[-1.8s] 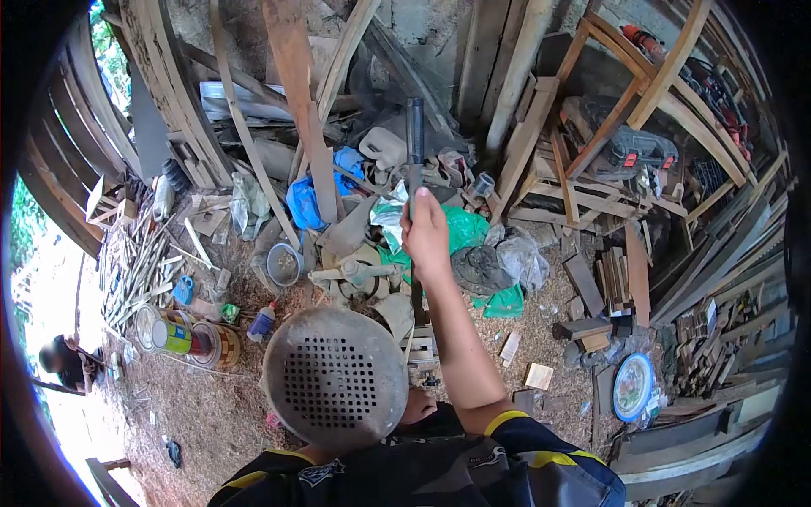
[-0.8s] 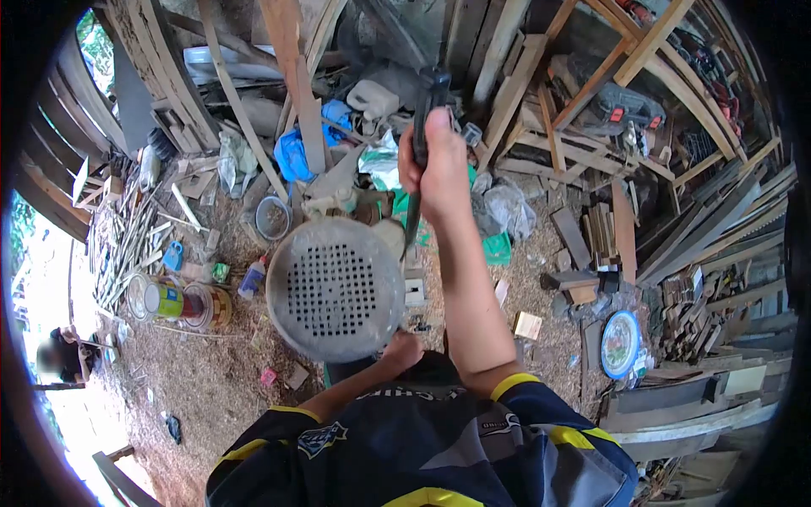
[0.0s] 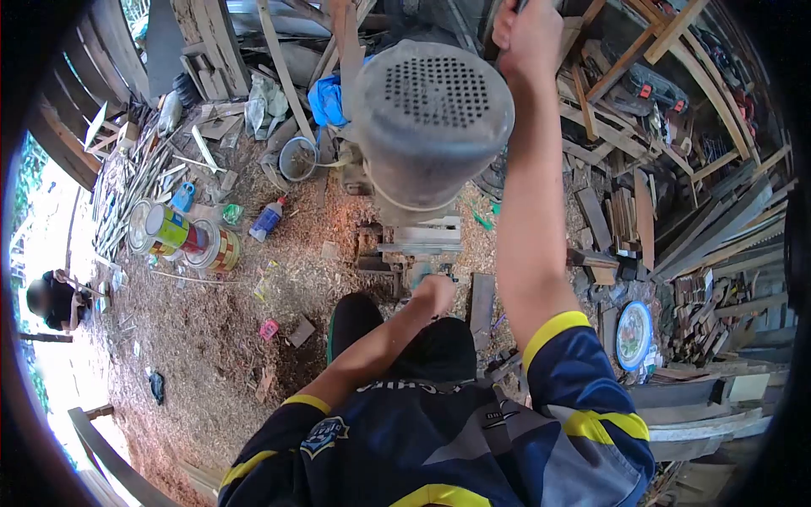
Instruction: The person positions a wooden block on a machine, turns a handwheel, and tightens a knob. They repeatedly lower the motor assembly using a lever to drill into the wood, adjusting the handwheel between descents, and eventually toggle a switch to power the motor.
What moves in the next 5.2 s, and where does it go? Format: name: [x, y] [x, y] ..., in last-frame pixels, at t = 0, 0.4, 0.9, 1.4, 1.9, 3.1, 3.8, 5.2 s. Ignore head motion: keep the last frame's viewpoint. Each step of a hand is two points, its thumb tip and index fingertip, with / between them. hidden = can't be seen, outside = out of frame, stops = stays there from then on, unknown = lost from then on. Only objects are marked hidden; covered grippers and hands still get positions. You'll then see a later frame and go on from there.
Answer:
metal lever with black grip: [497, 32] [488, 136] [489, 136] hidden hidden hidden hidden hidden
gray cylindrical motor assembly: [428, 127] [415, 273] [414, 272] [429, 140] [428, 121] [422, 141] stops
metal handwheel: [424, 281] [423, 282] [423, 281] [422, 279] [424, 286] [420, 296] stops
left hand: [446, 299]/[444, 298] [450, 302]/[444, 296] [450, 301]/[443, 295] [449, 296]/[443, 292] [454, 299]/[446, 297] [409, 278]/[417, 287] stops
right hand: outside/[518, 23] [600, 31]/[533, 47] [592, 15]/[530, 43] [460, 68]/[461, 55] [468, 73]/[459, 79] [441, 282]/[438, 282] [458, 265]/[443, 273] [456, 263]/[446, 275]

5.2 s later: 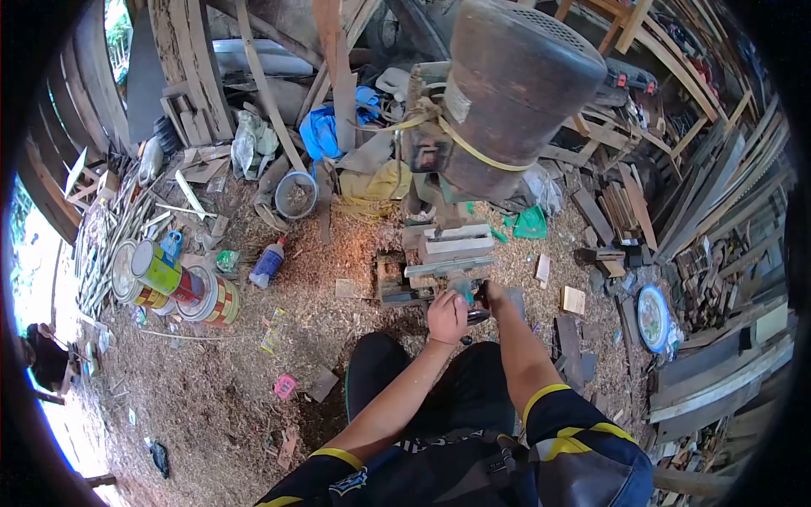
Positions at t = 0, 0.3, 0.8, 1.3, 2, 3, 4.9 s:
metal lever with black grip: hidden hidden hidden hidden [467, 91] [482, 64] [538, 123]
gray cylindrical motor assembly: [509, 95] [509, 95] [509, 95] [509, 95] [509, 95] [509, 95] [535, 153]
metal handwheel: [469, 314] [471, 312] [471, 314] [467, 315] [489, 286] hidden [465, 301]
left hand: [459, 297]/[462, 306] [460, 296]/[462, 306] [461, 296]/[461, 306] [457, 296]/[459, 307] [520, 296]/[511, 298] [502, 306]/[505, 305] [501, 309]/[488, 307]
right hand: [484, 278]/[476, 293] [483, 279]/[469, 295] [479, 283]/[473, 292] [486, 281]/[475, 286] [501, 272]/[494, 280] [528, 57]/[500, 69] [633, 3]/[606, 27]

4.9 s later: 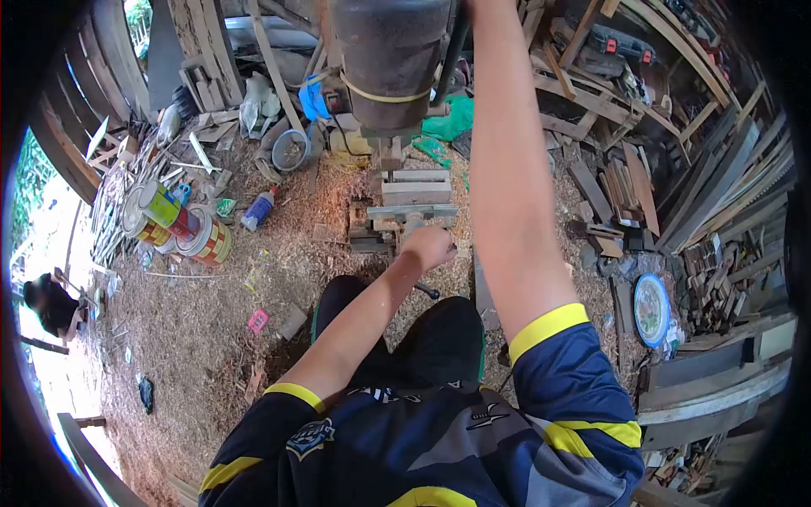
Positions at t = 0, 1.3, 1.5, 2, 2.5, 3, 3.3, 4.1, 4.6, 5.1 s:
metal lever with black grip: [452, 53] [452, 23] hidden hidden hidden hidden hidden hidden [440, 61] [440, 61]
gray cylindrical motor assembly: [390, 57] [390, 46] [395, 43] [398, 54] [389, 41] stops
left hand: [452, 253]/[441, 251] [458, 250]/[441, 248] [456, 250]/[440, 251] [459, 248]/[438, 251] [364, 249]/[374, 253] [313, 234]/[325, 239] [314, 152]/[298, 151] [329, 87]/[283, 86] [333, 234]/[324, 232] [337, 233]/[334, 230]
right hand: outside outside outside [428, 21]/[428, 26] [430, 213]/[429, 211] [429, 210]/[430, 220] [431, 214]/[436, 214] [430, 215]/[436, 214] [434, 220]/[436, 214] [436, 221]/[437, 213]

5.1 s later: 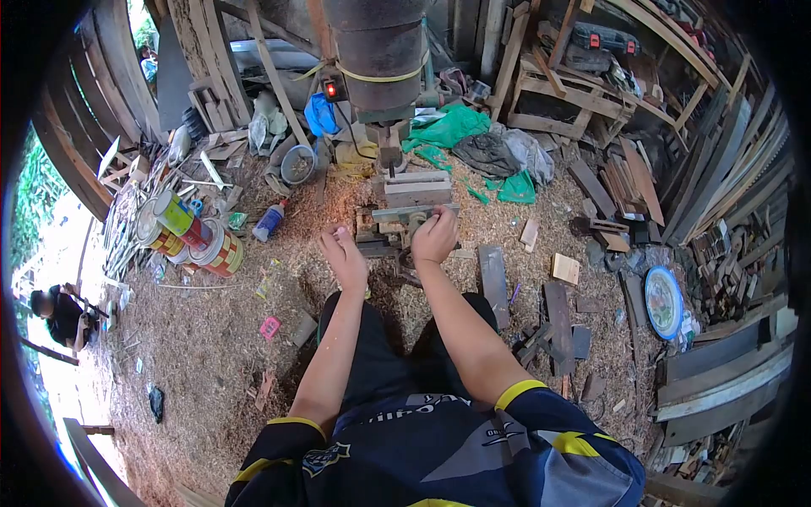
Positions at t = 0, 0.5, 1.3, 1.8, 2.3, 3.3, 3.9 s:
metal lever with black grip: [428, 66] [428, 66] [428, 66] [428, 66] [428, 66] [427, 15] outside
left hand: [343, 229]/[340, 228] [344, 232]/[342, 231] [353, 233]/[351, 231] [355, 233]/[352, 232] [357, 233]/[355, 233] [383, 229]/[394, 247] [381, 229]/[378, 241]

